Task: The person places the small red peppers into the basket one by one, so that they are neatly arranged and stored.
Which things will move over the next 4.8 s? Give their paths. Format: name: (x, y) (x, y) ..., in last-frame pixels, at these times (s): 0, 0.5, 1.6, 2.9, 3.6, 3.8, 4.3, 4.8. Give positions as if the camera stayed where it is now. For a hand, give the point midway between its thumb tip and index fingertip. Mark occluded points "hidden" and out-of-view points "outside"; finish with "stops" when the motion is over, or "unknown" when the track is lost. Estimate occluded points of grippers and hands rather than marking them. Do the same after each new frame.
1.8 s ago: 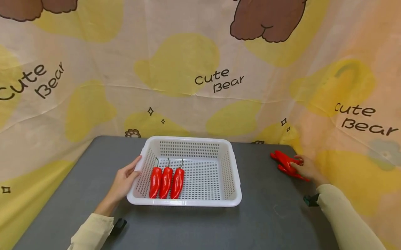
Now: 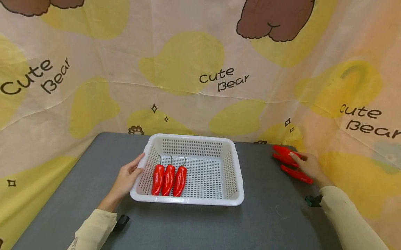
small red pepper: (286, 152) (280, 152) (283, 137) (281, 146) (268, 145) (265, 145) (261, 144) (246, 144)
right hand: (290, 153) (286, 153) (294, 142) (284, 139) (266, 138) (264, 134) (260, 133) (246, 134)

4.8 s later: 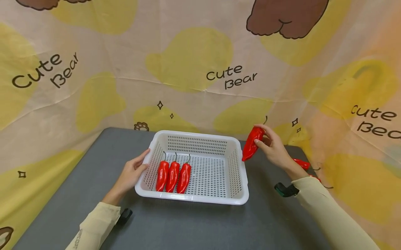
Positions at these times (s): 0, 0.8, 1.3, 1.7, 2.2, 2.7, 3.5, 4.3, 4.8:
small red pepper: (253, 143) (232, 147) (221, 151) (214, 154) (211, 156) (205, 159) (196, 177) stops
right hand: (252, 133) (231, 137) (220, 141) (212, 144) (209, 145) (201, 150) (192, 169) (191, 166) (198, 155)

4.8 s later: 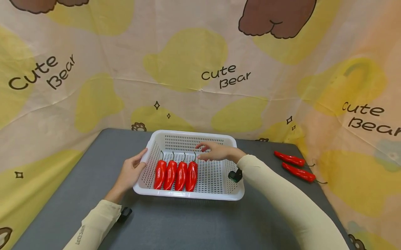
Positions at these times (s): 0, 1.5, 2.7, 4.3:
right hand: (194, 154) (258, 152) (292, 170) (298, 175)

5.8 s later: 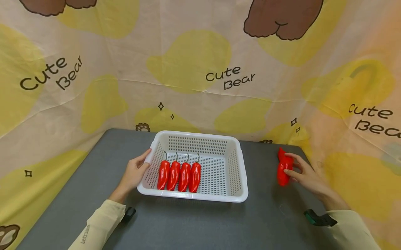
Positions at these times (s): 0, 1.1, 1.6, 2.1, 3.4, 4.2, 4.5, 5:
small red pepper: (285, 170) (236, 165) (216, 171) (209, 165) (205, 179) stops
right hand: (282, 162) (234, 158) (214, 163) (204, 158) (201, 168) (216, 152) (229, 148) (250, 147)

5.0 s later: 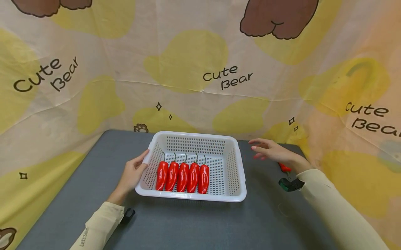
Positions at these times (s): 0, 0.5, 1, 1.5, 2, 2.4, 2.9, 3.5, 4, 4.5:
small red pepper: (284, 166) (284, 166) (284, 166) (284, 166) (281, 160) (279, 159) (281, 158) (286, 157) (286, 157) (285, 154)
right hand: (248, 146) (266, 147) (279, 150) (286, 156) (287, 159) (286, 162) (290, 161) (297, 149) (302, 143) (295, 141)

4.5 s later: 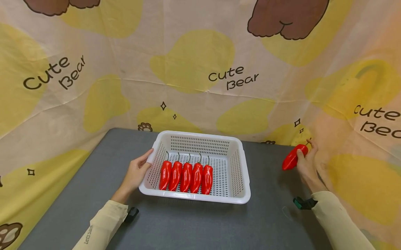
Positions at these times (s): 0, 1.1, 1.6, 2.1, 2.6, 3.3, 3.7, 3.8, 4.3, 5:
small red pepper: (294, 157) (277, 157) (271, 156) (262, 156) (255, 157) (248, 158) (243, 160) (242, 161) (236, 163) (224, 170)
right hand: (301, 144) (276, 147) (270, 146) (260, 148) (252, 148) (245, 149) (240, 151) (239, 151) (232, 154) (219, 161)

